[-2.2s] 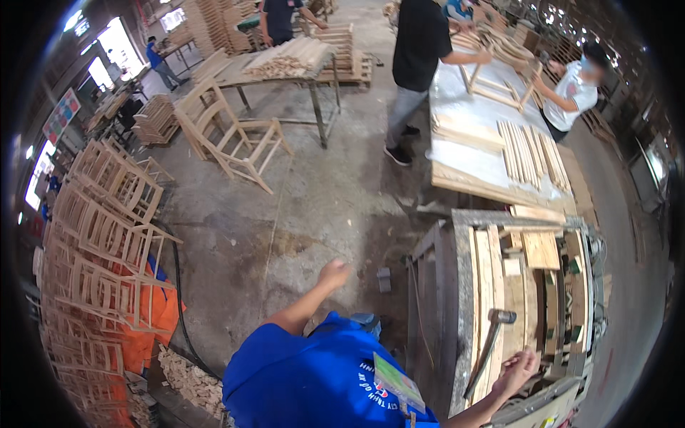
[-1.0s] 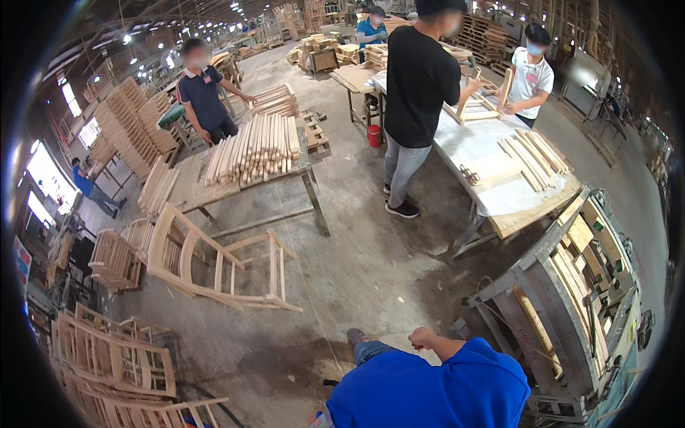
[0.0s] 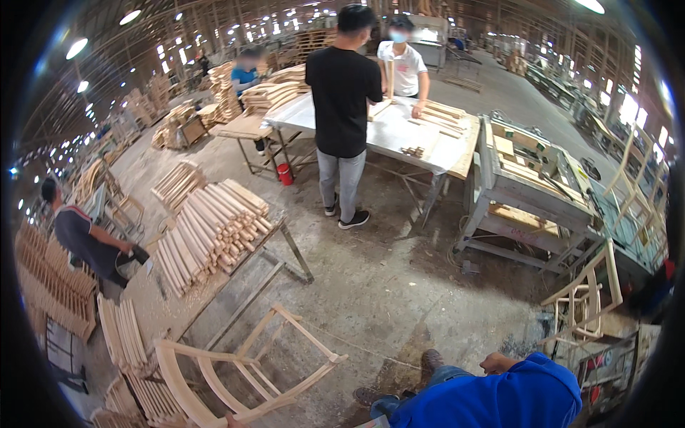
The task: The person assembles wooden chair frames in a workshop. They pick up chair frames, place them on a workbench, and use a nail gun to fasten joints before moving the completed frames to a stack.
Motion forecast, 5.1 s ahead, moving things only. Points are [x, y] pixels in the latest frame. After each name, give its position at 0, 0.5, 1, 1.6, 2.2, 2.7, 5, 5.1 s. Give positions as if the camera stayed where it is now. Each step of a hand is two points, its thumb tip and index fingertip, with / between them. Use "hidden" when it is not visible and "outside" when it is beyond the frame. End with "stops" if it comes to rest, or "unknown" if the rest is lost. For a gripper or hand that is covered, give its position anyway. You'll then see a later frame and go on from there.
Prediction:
wooden chair frame: [252, 372] [302, 355] [408, 272] [575, 183] [571, 166] [550, 147] [507, 209] [506, 209]
left hand: [221, 402]/[216, 408] [268, 352]/[248, 354] [590, 232]/[585, 218] [605, 187]/[590, 184] [553, 116]/[562, 125] [551, 118]/[552, 126] [508, 172]/[504, 161] [508, 172]/[504, 162]
right hand: [477, 370]/[481, 371] [481, 354]/[478, 355] [520, 311]/[512, 317] [613, 243]/[614, 244] [653, 184]/[650, 181] [599, 138]/[596, 141] [548, 187]/[549, 188] [549, 187]/[549, 188]

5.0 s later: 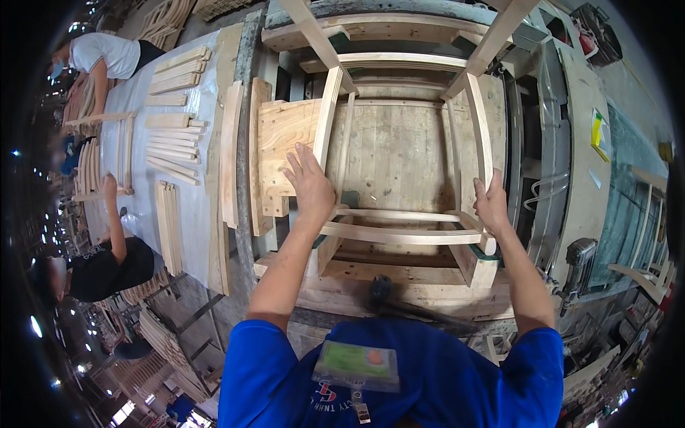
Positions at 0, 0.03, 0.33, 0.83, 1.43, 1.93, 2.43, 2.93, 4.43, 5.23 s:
wooden chair frame: [405, 134] [404, 134] [403, 133] [406, 133] [404, 134] [402, 134] [403, 133] [403, 132] [408, 130] [411, 120]
left hand: [319, 177]/[304, 146] [320, 178]/[304, 148] [324, 160]/[296, 131] [322, 155]/[300, 126] stops
right hand: [478, 178]/[485, 169] [477, 180]/[485, 171] [476, 183]/[482, 175] [503, 169]/[495, 165] [559, 296]/[562, 300] [557, 294]/[558, 302] [557, 295]/[557, 302] [567, 291]/[567, 295] [555, 292]/[557, 297] [553, 289]/[559, 295]

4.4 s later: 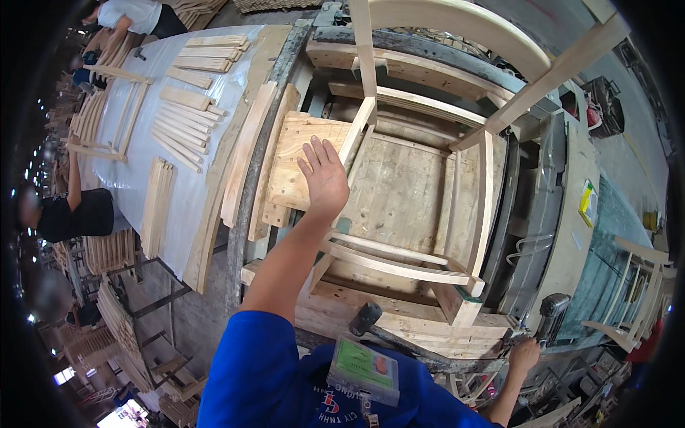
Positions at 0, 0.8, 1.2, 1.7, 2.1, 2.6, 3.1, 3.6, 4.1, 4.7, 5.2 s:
wooden chair frame: [417, 171] [422, 162] [425, 157] [421, 161] [434, 164] [425, 159] [428, 162] [405, 184] stops
black rubber mallet: [387, 334] [387, 334] [385, 331] [627, 373] [538, 327] [365, 331] stops
pneumatic nail gun: [552, 316] [552, 316] [552, 316] [552, 316] [552, 316] [552, 316] [551, 313] [553, 295] [482, 258] [481, 258] [466, 159]
right hand: [527, 338]/[528, 343] [526, 335]/[530, 341] [397, 347]/[407, 336] [565, 387]/[560, 383] [517, 336]/[513, 337] [393, 351]/[404, 346] [542, 316]/[562, 309] [565, 288]/[556, 302] [467, 235]/[471, 250] [465, 236]/[470, 253] [449, 179]/[454, 148]

